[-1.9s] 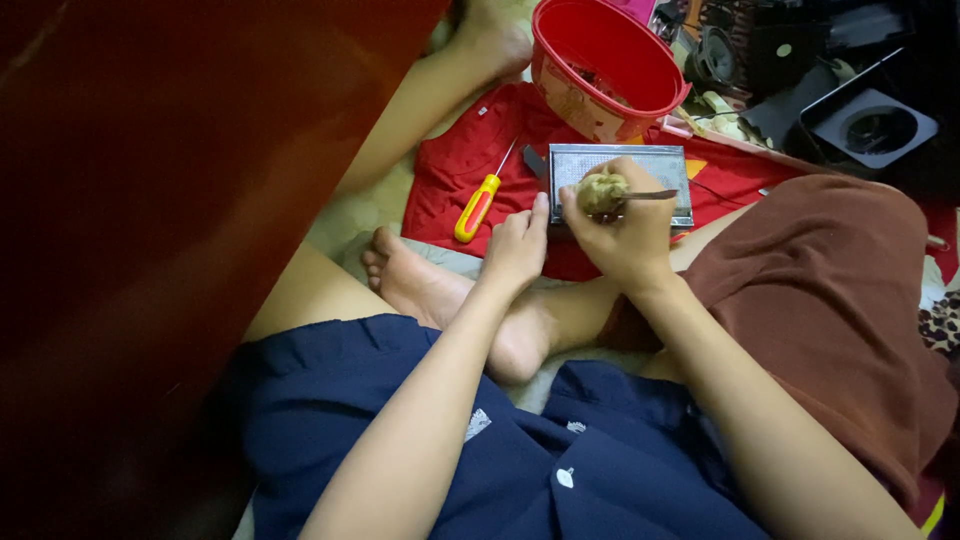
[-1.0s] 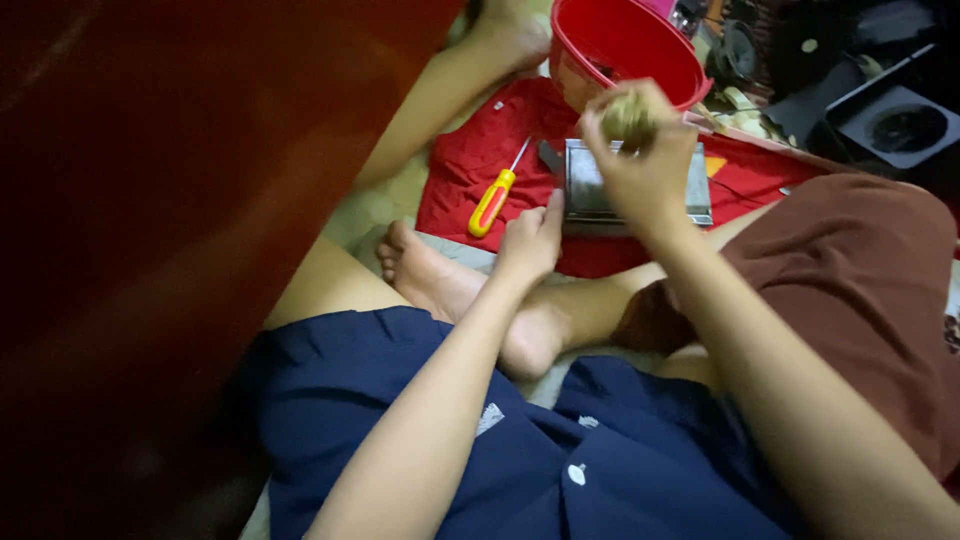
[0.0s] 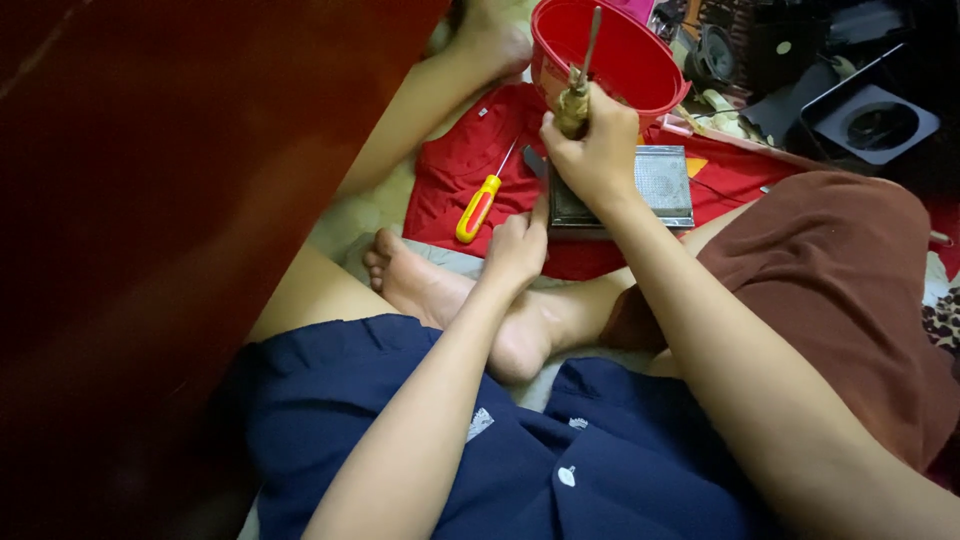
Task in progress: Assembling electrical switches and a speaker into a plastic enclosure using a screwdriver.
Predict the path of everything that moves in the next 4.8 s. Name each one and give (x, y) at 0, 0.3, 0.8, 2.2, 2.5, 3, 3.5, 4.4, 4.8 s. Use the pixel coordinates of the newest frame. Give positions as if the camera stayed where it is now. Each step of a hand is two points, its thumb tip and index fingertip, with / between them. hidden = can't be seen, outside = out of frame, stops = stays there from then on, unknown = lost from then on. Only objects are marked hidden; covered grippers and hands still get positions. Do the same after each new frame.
grey plastic speaker enclosure: (576, 234) (576, 234) (576, 234) (628, 230) (627, 235) (682, 122) (642, 125) (626, 184) (588, 167)
speaker front panel with driver and grille: (645, 186) (645, 186) (645, 186) (643, 180) (633, 182) (682, 173) (627, 185) (631, 255) hidden
left hand: (540, 200)/(540, 237) (540, 200)/(542, 239) (541, 201)/(540, 233) (594, 164)/(553, 197) (592, 200)/(559, 198) (615, 204)/(587, 100) (609, 194)/(559, 223) (499, 149)/(569, 174) (519, 132)/(559, 157)
right hand: (553, 119)/(562, 109) (557, 114)/(569, 105) (558, 116)/(569, 108) (668, 149)/(655, 181) (642, 192)/(650, 182) (746, 146)/(751, 149) (730, 182)/(730, 98) (733, 218)/(711, 85) (671, 124)/(662, 97)

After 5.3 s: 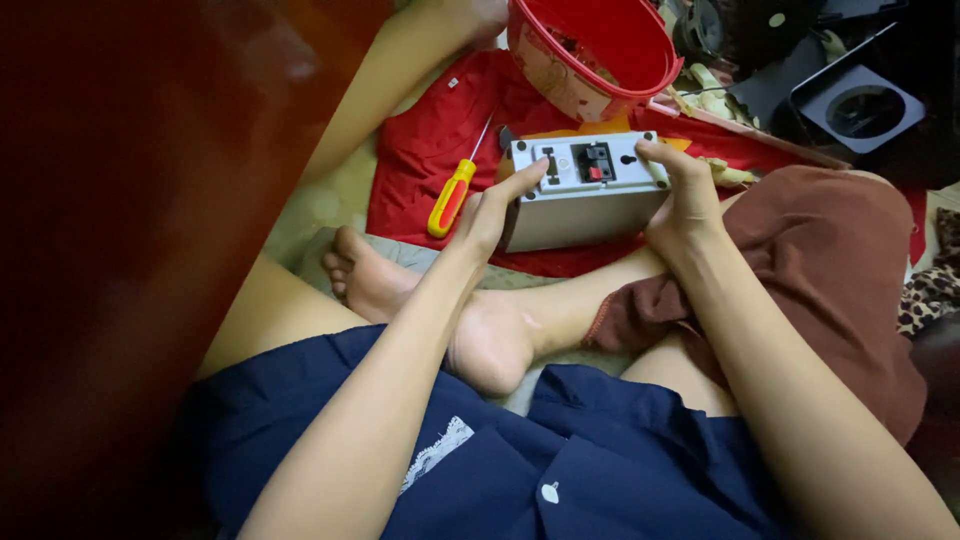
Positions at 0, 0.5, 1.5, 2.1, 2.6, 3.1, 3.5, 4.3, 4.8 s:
grey plastic speaker enclosure: (582, 192) (587, 195) (586, 201) (588, 201) (587, 201) (585, 196) (588, 194) (631, 108) (769, 132)
left hand: (554, 169)/(540, 204) (560, 177)/(534, 191) (573, 170)/(508, 192) (580, 184)/(519, 194) (569, 188)/(509, 194) (570, 184)/(514, 189) (567, 181)/(513, 187) (453, 158)/(495, 181) (479, 158)/(507, 182)
right hand: (639, 144)/(641, 137) (644, 120)/(641, 136) (627, 127)/(640, 150) (653, 143)/(639, 154) (642, 137)/(633, 146) (633, 131)/(630, 139) (641, 130)/(642, 134) (654, 169)/(664, 65) (776, 154)/(677, 131)

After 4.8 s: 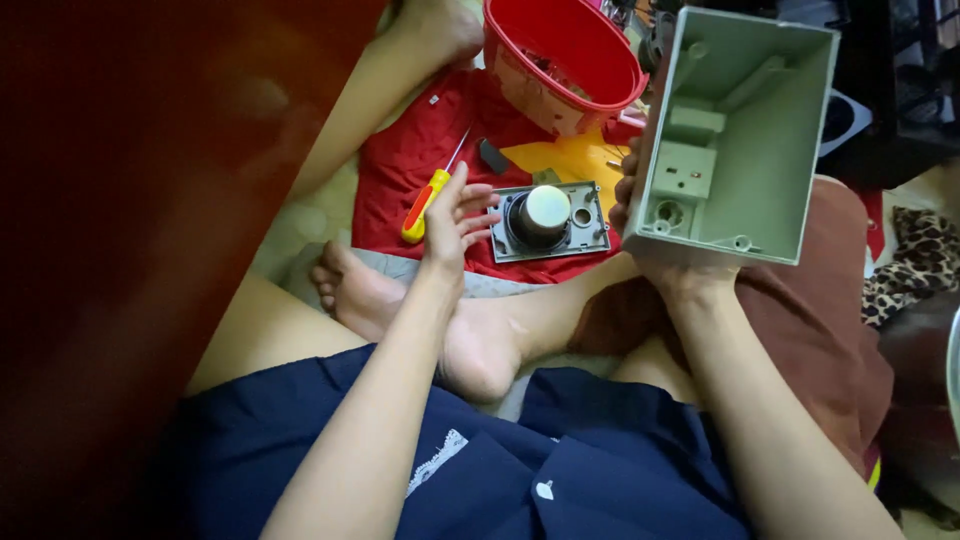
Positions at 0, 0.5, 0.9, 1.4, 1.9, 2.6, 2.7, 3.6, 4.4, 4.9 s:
grey plastic speaker enclosure: (732, 138) (546, 193) (442, 220) (432, 226) (440, 230) (443, 231) (442, 235) (494, 219) (505, 187) (505, 187)
speaker front panel with driver and grille: (547, 220) (547, 220) (547, 220) (547, 220) (547, 220) (555, 194) (553, 197) (730, 144) (728, 168) (594, 193)
left hand: (460, 165)/(488, 187) (552, 186)/(523, 192) (431, 227)/(418, 226) (401, 249)/(414, 239) (414, 259)/(428, 245) (413, 259)/(380, 250) (415, 247)/(398, 242) (472, 216)/(449, 229) (533, 164)/(612, 163) (573, 162)/(603, 175)
right hand: (740, 159)/(649, 137) (610, 171)/(552, 187) (613, 169)/(609, 182) (648, 148)/(647, 141) (633, 223)/(627, 206) (614, 199)/(616, 189) (608, 192)/(604, 192) (815, 177)/(813, 187) (803, 208)/(810, 201) (684, 231)/(688, 139)

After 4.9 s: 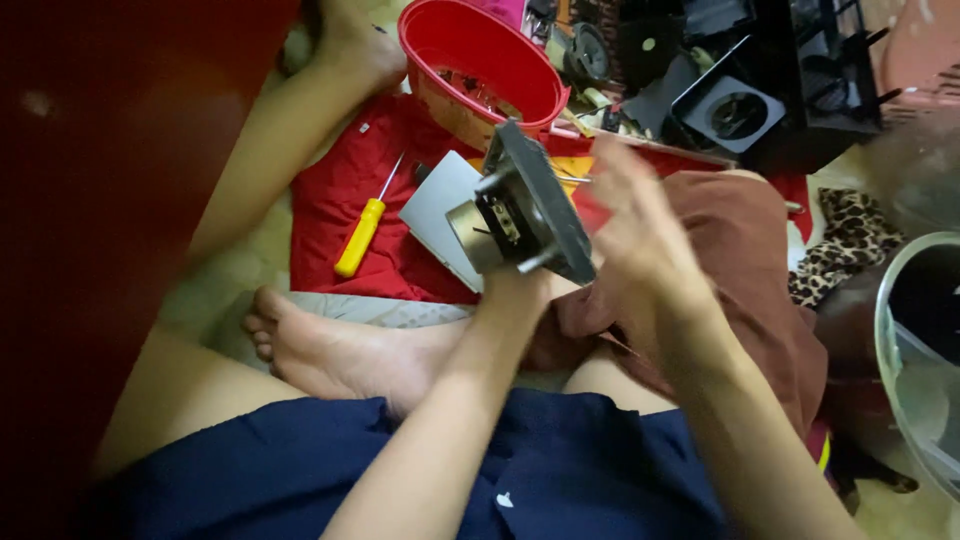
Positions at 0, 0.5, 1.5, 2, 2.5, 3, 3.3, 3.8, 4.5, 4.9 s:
grey plastic speaker enclosure: (439, 213) (439, 213) (439, 213) (439, 213) (439, 213) (439, 213) (464, 205) (495, 177) (738, 125) (652, 162)
speaker front panel with driver and grille: (525, 207) (563, 189) (613, 203) (692, 198) (589, 247) (296, 229) (334, 225) (388, 217) (452, 251) (468, 276)
left hand: (505, 176)/(538, 186) (454, 159)/(536, 141) (471, 141)/(496, 140) (547, 15)/(498, 38) (533, 174)/(539, 184) (358, 306)/(332, 272) (356, 290)/(326, 265) (337, 249)/(337, 242) (377, 211)/(401, 228) (408, 228)/(409, 266)
right hand: (606, 241)/(603, 150) (538, 297)/(592, 95) (693, 226)/(595, 175) (765, 224)/(672, 180) (645, 213)/(525, 227) (493, 193)/(529, 159) (467, 294)/(487, 176) (514, 243)/(541, 148) (774, 201)/(734, 171) (726, 209)/(663, 144)

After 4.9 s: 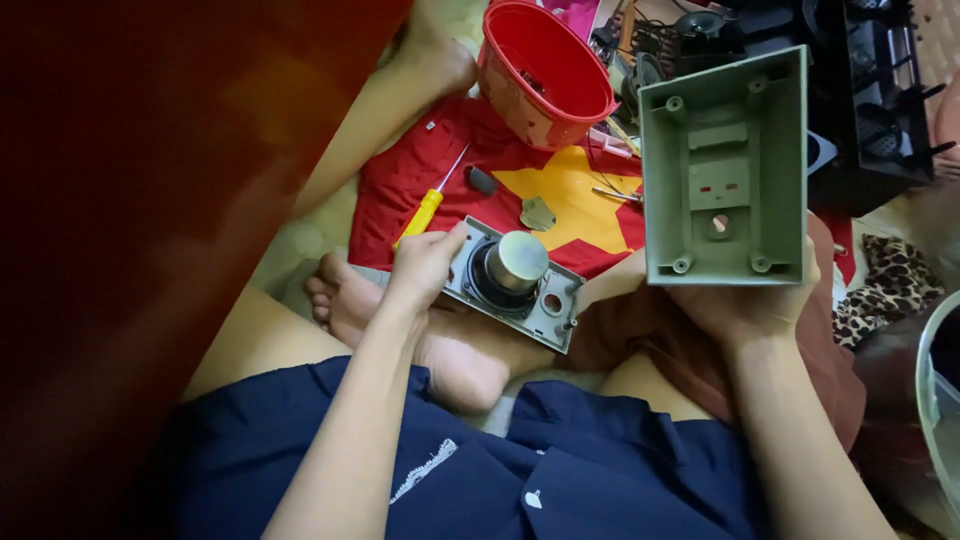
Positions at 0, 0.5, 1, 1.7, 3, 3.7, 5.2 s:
grey plastic speaker enclosure: (725, 168) (582, 227) (558, 256) (632, 191) (594, 205) (558, 233) (544, 234)
speaker front panel with driver and grille: (513, 280) (514, 304) (524, 323) (540, 233) (538, 239) hidden hidden
left hand: (461, 230)/(458, 266) (470, 235)/(487, 242) (446, 202)/(523, 243) (555, 222)/(508, 203) (574, 231)/(511, 191) (465, 181)/(510, 218) (531, 219)/(492, 209)
right hand: (783, 223)/(722, 163) (611, 290)/(640, 189) (583, 306)/(618, 212) (656, 224)/(677, 183) (618, 241)/(634, 196) (587, 281)/(597, 192) (563, 206)/(577, 226)

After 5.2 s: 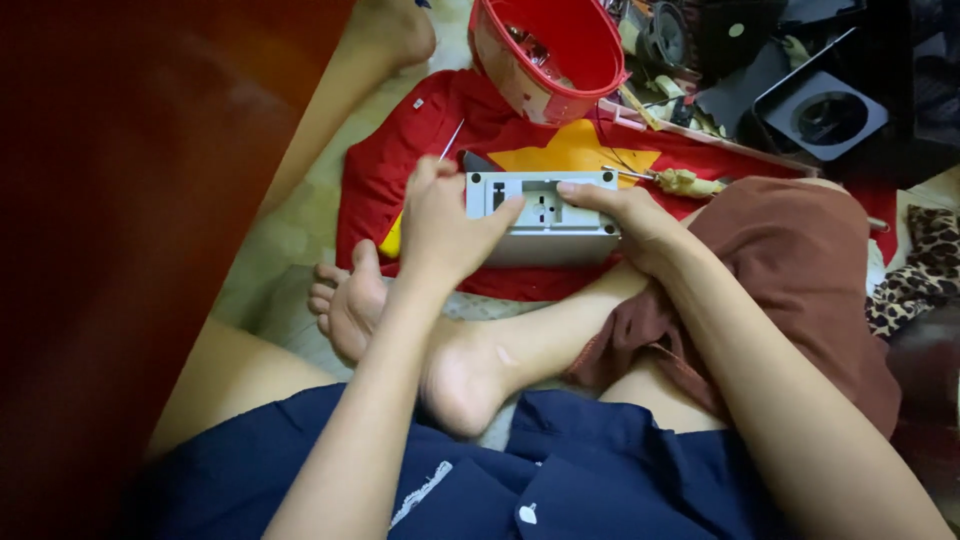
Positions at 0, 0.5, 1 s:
grey plastic speaker enclosure: (542, 216) (596, 231) (594, 244)
left hand: (522, 205)/(481, 193) (579, 167)/(567, 197) (578, 194)/(571, 205)
right hand: (560, 188)/(579, 205) (620, 180)/(621, 157) (618, 68)/(612, 35)

